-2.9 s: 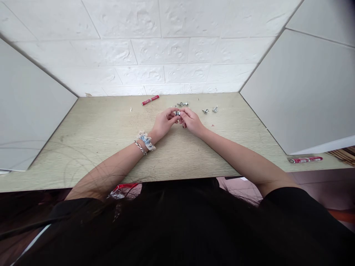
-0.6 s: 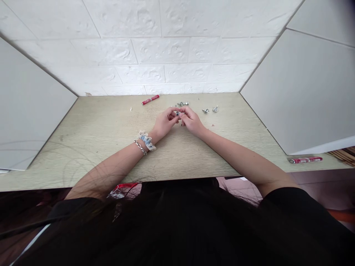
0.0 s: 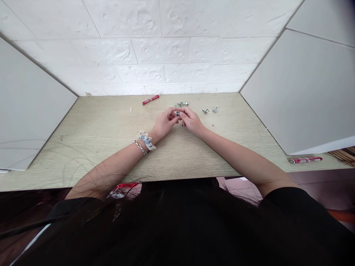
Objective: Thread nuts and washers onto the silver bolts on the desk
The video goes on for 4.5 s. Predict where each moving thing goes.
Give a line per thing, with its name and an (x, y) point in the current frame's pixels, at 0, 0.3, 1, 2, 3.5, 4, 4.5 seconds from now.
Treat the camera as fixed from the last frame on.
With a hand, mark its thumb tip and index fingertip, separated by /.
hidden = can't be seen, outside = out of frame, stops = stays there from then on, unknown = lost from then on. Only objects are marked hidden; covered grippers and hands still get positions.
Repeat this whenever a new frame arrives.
silver bolt with nut: (179, 113) (179, 113) (178, 113) (178, 113) hidden (138, 106) hidden
left hand: (179, 117)/(181, 112) (179, 118)/(181, 112) (179, 118)/(181, 112) (179, 117)/(180, 112) (146, 102)/(143, 103) (141, 109)/(139, 112) (117, 105)/(114, 106)
right hand: (177, 110)/(179, 116) (179, 107)/(181, 116) (177, 111)/(180, 113) (178, 109)/(180, 116) (176, 118)/(176, 120) stops

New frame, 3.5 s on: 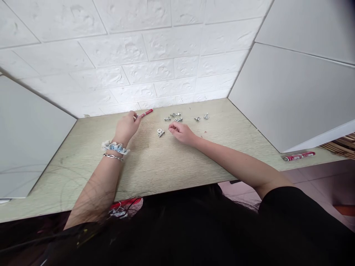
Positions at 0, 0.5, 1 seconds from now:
left hand: (141, 118)/(139, 118) (137, 125)/(136, 127) (115, 123)/(112, 124)
right hand: (170, 129)/(170, 131) (170, 130)/(168, 126) (171, 130)/(168, 124)

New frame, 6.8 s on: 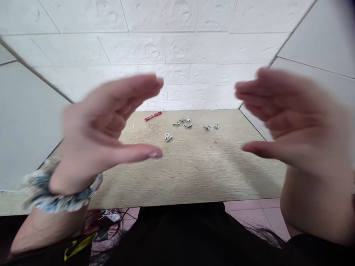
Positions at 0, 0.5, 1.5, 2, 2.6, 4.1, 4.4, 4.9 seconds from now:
silver bolt: (169, 139) (169, 139) hidden hidden (169, 121) (177, 127) stops
silver washer: (167, 135) (167, 135) (175, 132) (180, 130) hidden hidden (179, 138) (181, 137)
left hand: (159, 151)/(150, 86) (170, 143)/(167, 132) (180, 134)/(181, 136) (182, 130)/(180, 134) (172, 120)/(173, 126) (180, 129)/(180, 126) (181, 129)/(180, 129) (181, 129)/(180, 131)

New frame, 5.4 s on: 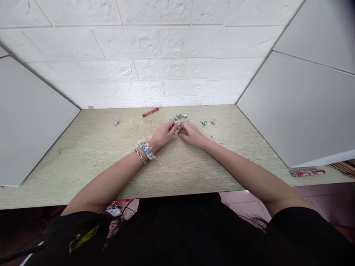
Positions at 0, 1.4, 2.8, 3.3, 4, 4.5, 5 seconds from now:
left hand: (178, 125)/(175, 131) (179, 131)/(181, 123) (177, 131)/(181, 130) (186, 145)/(185, 137) (183, 133)/(181, 135) (184, 132)/(187, 129) (183, 133)/(186, 133)
right hand: (181, 134)/(180, 133) (182, 128)/(175, 127) (193, 118)/(190, 116) (183, 124)/(183, 122) (187, 123)/(182, 120) (183, 125)/(180, 123) (184, 125)/(178, 123)

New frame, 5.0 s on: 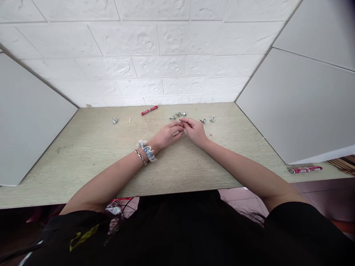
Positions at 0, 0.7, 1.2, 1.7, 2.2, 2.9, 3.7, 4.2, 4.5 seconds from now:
silver bolt: (172, 117) (172, 117) (172, 117) (172, 117) (172, 119) (174, 120) (178, 121) (181, 122) (180, 126)
left hand: (183, 131)/(185, 132) (181, 129)/(182, 127) (180, 130)/(182, 121) (174, 120)/(174, 110) (172, 120)/(169, 111) (175, 122)/(172, 111) (180, 127)/(183, 123) (182, 130)/(184, 131) (180, 130)/(185, 123)
right hand: (183, 123)/(178, 121) (183, 123)/(176, 122) (181, 126)/(175, 126) (174, 135)/(168, 127) (170, 140)/(165, 130) (173, 138)/(168, 136) (178, 128)/(174, 130) (184, 120)/(179, 118) (183, 121)/(178, 117)

